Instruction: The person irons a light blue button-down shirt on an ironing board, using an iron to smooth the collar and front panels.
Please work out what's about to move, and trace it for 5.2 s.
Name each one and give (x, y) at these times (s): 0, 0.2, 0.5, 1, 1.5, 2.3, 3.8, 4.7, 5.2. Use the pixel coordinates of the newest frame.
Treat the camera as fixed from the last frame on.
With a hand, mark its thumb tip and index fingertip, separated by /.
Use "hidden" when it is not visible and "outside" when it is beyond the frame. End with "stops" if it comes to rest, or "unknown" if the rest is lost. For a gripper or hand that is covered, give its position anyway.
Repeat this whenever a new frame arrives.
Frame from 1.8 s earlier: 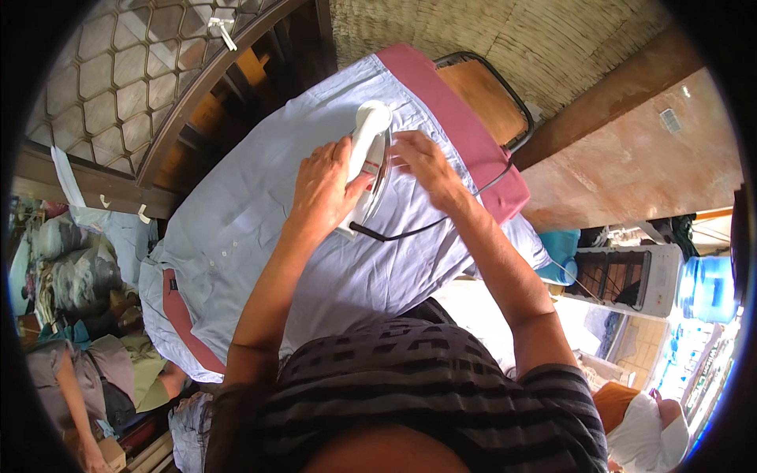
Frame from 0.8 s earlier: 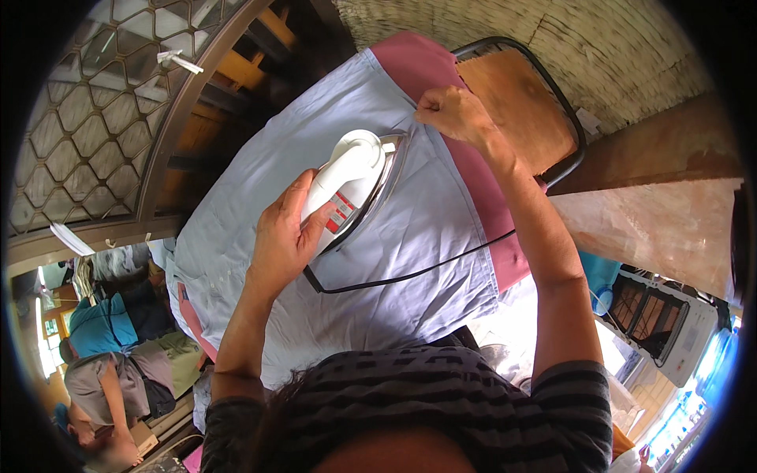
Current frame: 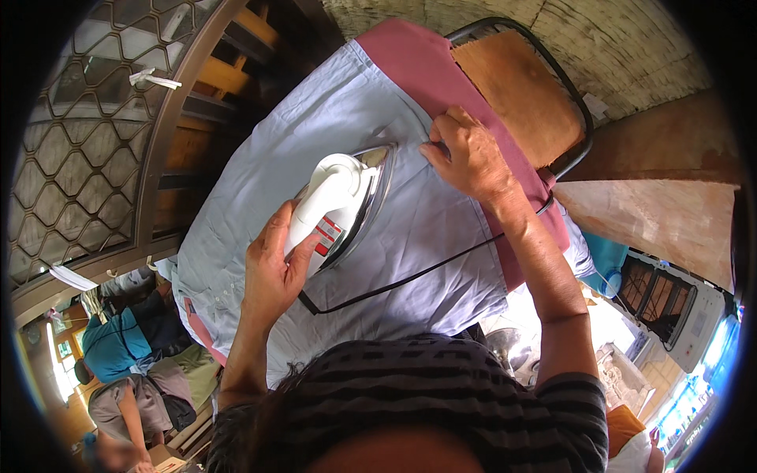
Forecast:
white electric iron: (338, 209) (338, 208) (341, 210) (352, 194) (357, 176) (357, 207) (494, 181) (461, 130) (342, 201)
light blue button shirt: (337, 236) (337, 237) (338, 239) (338, 232) (339, 233) (334, 238) (312, 258) stops
left hand: (315, 235)/(295, 200) (312, 233)/(297, 201) (318, 240)/(296, 202) (325, 215)/(310, 181) (337, 193)/(316, 161) (338, 222)/(322, 190) outside outside (163, 380)/(161, 369)
right hand: (432, 147)/(440, 142) (429, 148)/(437, 141) (438, 144)/(442, 133) (441, 141)/(448, 121) (442, 142)/(448, 118) (441, 128)/(434, 106) (485, 159)/(496, 138) (429, 109)/(438, 91) (334, 200)/(340, 173)

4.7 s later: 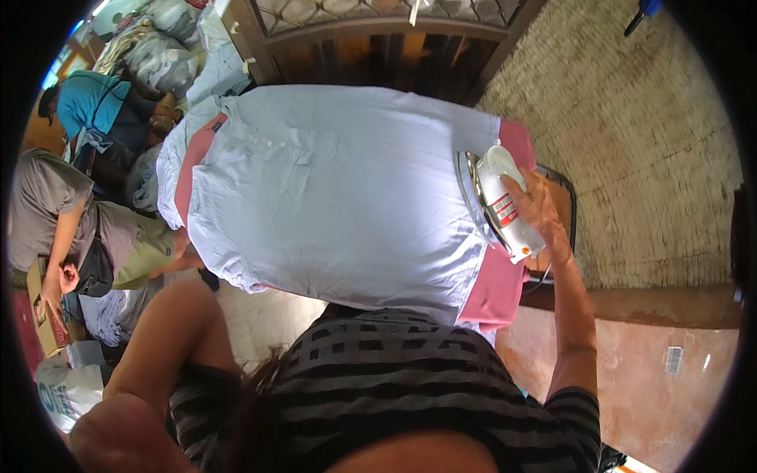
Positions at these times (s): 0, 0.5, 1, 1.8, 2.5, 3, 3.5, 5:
white electric iron: (505, 203) (395, 164) (345, 131) (281, 104) (287, 115) (296, 114) (309, 117) (276, 134)
light blue button shirt: (343, 195) (343, 195) (339, 192) (329, 192) (324, 195) (323, 195) (329, 198) (325, 193)
left hand: outside (157, 125)/(165, 119) (227, 121)/(224, 127) (235, 121)/(227, 128) (236, 147)/(222, 150) (230, 144)/(222, 145) (289, 169)/(289, 162) (227, 151)/(219, 155)
right hand: (504, 178)/(510, 177) (424, 167)/(437, 160) (422, 176)/(437, 164) (382, 136)/(396, 125) (302, 112)/(322, 105) (316, 112)/(333, 106) (324, 113)/(341, 108) (375, 158)/(393, 159)

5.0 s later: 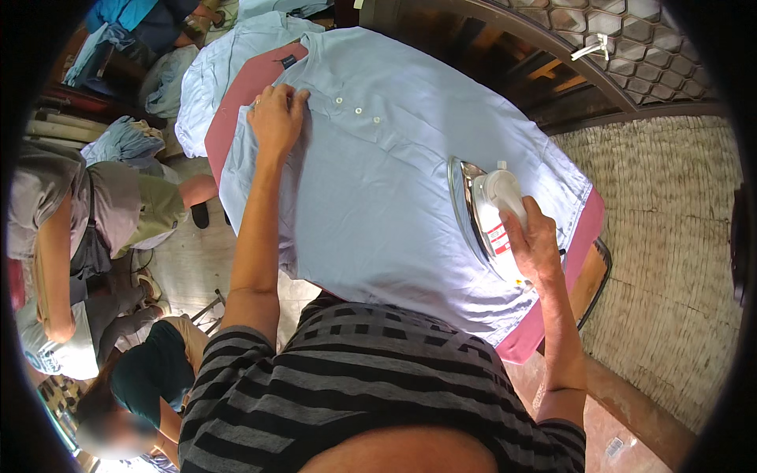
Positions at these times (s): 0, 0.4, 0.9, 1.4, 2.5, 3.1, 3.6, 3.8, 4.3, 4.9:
white electric iron: (494, 220) (481, 201) (488, 184) (585, 289) (586, 307) stops
light blue button shirt: (400, 177) (395, 172) (395, 175) (413, 185) (409, 188) (401, 181) (405, 148) (399, 155) (400, 173) (404, 179)
left hand: (302, 94)/(290, 95) (291, 87)/(284, 96) (294, 88)/(290, 85) (291, 84)/(286, 84) (296, 85)/(290, 83) (298, 96)/(302, 93) (348, 127)/(331, 99) (355, 134)/(360, 118) (348, 140)/(356, 135) (382, 149)/(379, 137)
right hand: (504, 208)/(513, 210) (494, 202)/(506, 204) (506, 180)/(514, 177) (601, 258)/(595, 263) (450, 208)/(466, 192) (466, 188)/(466, 184) (465, 172)/(464, 169) (456, 176)/(455, 173) (461, 186)/(462, 182) (457, 182)/(463, 187)

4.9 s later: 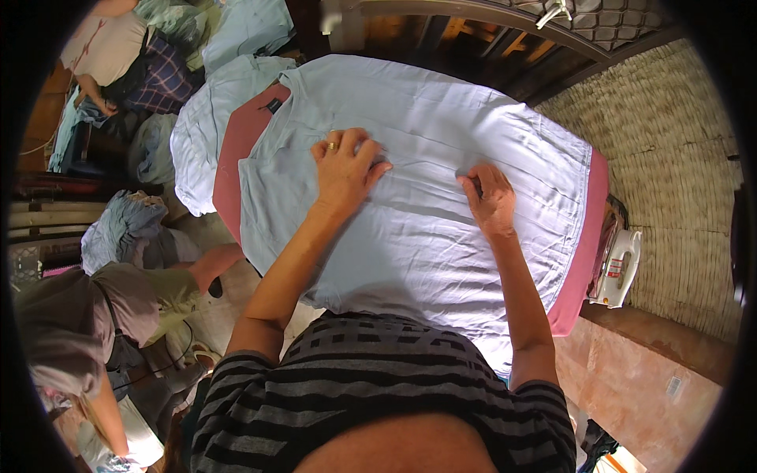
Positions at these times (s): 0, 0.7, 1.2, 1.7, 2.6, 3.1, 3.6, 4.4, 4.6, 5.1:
light blue button shirt: (414, 187) (403, 184) (404, 187) (404, 184) (397, 183) (398, 184) (407, 191) (443, 201) (448, 200) (436, 199)
left hand: (385, 164)/(380, 153) (367, 168)/(373, 159) (375, 169)/(372, 158) (365, 163)/(368, 149) (274, 143)/(269, 138) (366, 167)/(373, 158) (377, 161)/(378, 150) (360, 166)/(389, 144) stops
right hand: (464, 176)/(471, 180) (421, 162)/(407, 157) (421, 162)/(405, 157) (419, 165)/(398, 149) (404, 164)/(403, 142) (402, 164)/(400, 143) (419, 164)/(408, 136) (551, 231)/(557, 219) (560, 233)/(563, 225) (625, 247)/(637, 244)

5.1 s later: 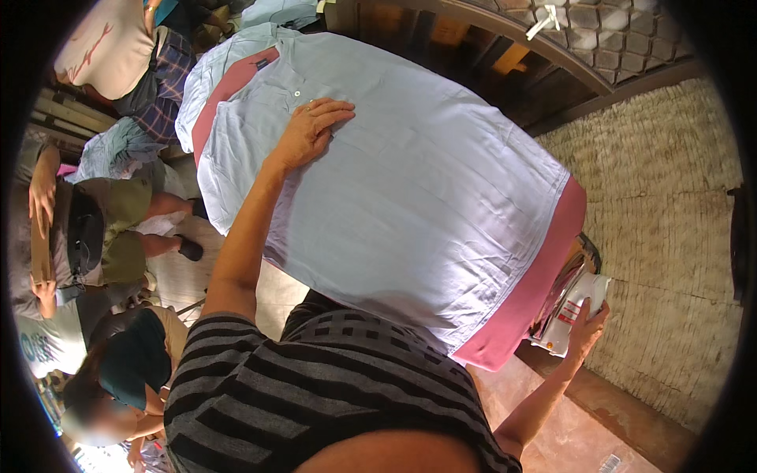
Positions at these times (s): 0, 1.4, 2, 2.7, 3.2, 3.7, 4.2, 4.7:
white electric iron: (571, 312) (414, 161) (437, 166) (438, 166) (436, 167) (416, 160) (415, 157) (390, 141)
light blue button shirt: (384, 183) (353, 168) (358, 169) (359, 169) (357, 168) (342, 167) (348, 163) (341, 157)
left hand: (323, 132)/(350, 115) (328, 131)/(342, 112) (353, 146)/(356, 140) (358, 142)/(360, 139) (359, 144)/(361, 140) (301, 106)/(297, 98) (280, 88)/(266, 91) (273, 84)/(261, 89)
right hand: (589, 299)/(604, 300) (423, 152)/(442, 144) (447, 160)/(458, 149) (448, 162)/(462, 153) (444, 165)/(459, 155) (427, 160)/(442, 149) (430, 163)/(438, 146) (402, 146)/(412, 129)

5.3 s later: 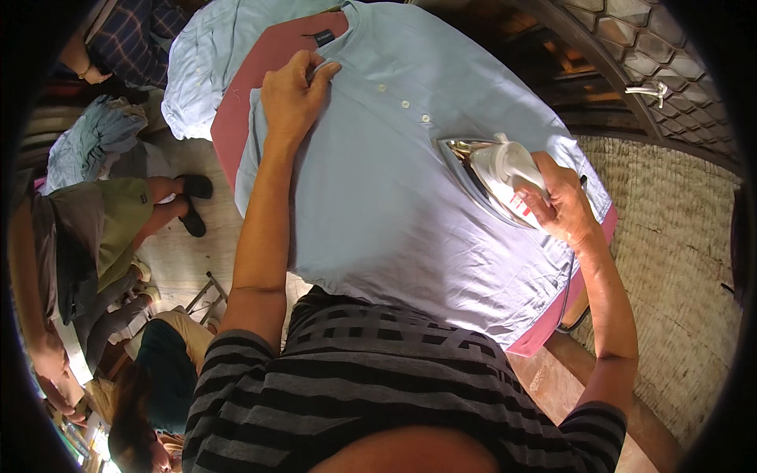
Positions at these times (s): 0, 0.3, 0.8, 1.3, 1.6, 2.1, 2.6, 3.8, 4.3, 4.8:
white electric iron: (499, 179) (481, 170) (490, 164) (517, 182) (492, 171) (485, 180) (562, 283) (594, 311) stops
left hand: (340, 65)/(319, 69) (343, 66)/(321, 66) (390, 123)/(397, 108) (405, 139)/(408, 136) (407, 139)/(410, 136) (398, 124)/(421, 116) (410, 125)/(419, 110) (425, 155)/(436, 151) (461, 127)/(466, 121) (464, 125)/(465, 123)
right hand: (513, 186)/(523, 167) (497, 171)/(510, 156) (500, 160)/(511, 146) (529, 187)/(538, 172) (506, 180)/(522, 169) (490, 191)/(507, 179) (578, 262)/(577, 260) (536, 227)/(551, 217) (451, 172)/(455, 167) (460, 177)/(459, 175)

